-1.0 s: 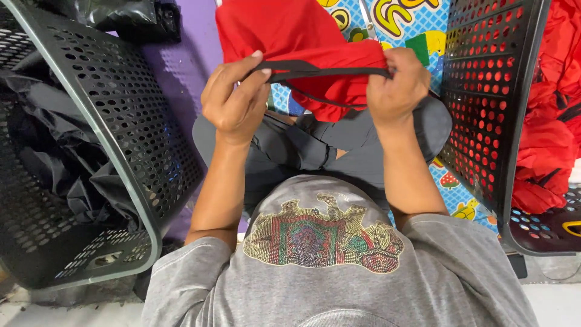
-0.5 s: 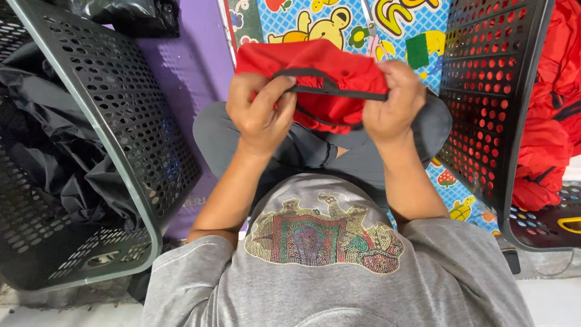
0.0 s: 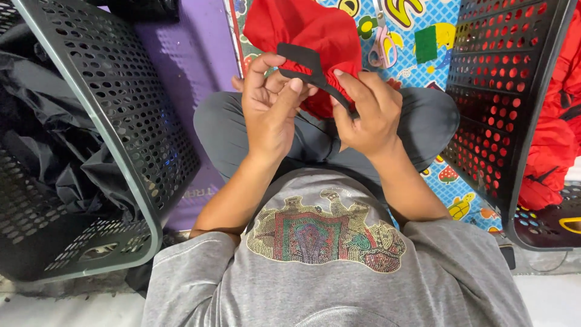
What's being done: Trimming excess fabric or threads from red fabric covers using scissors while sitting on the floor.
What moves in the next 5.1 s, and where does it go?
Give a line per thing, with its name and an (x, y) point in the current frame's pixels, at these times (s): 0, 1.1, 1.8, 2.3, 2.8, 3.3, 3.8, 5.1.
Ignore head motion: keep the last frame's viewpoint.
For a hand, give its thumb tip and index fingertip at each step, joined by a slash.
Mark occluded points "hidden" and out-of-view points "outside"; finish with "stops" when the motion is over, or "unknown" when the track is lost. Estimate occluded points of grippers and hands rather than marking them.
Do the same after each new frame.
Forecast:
red fabric cover with black trim: (306, 47) (290, 50) (296, 55) (297, 58) (296, 59) (276, 50) (262, 54) (268, 63)
pink-handled scissors: (382, 31) (382, 31) (382, 31) (382, 31) (380, 22) (393, 6) (364, 92) (380, 91)
left hand: (296, 85)/(280, 61) (307, 87)/(295, 69) (301, 88)/(290, 70) (292, 81)/(285, 66) (281, 73)/(278, 59) (275, 77)/(264, 56) stops
right hand: (337, 94)/(339, 73) (320, 73)/(319, 81) (328, 77)/(331, 75) (349, 59)/(350, 65) (372, 54)/(388, 50) (383, 45)/(386, 28) (375, 126)/(390, 102) (391, 124)/(401, 115)

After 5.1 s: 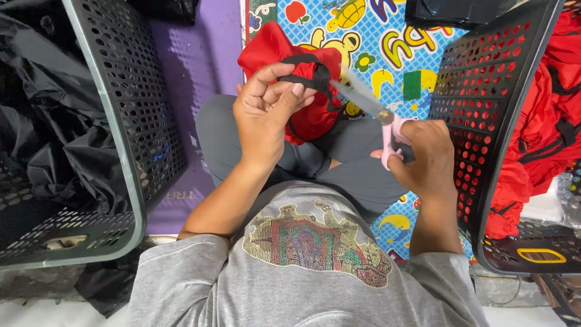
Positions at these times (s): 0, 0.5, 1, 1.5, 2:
pink-handled scissors: (383, 115) (365, 111) (364, 112) (371, 112) (366, 113)
right hand: (387, 147)/(398, 139) (378, 143)/(391, 129) stops

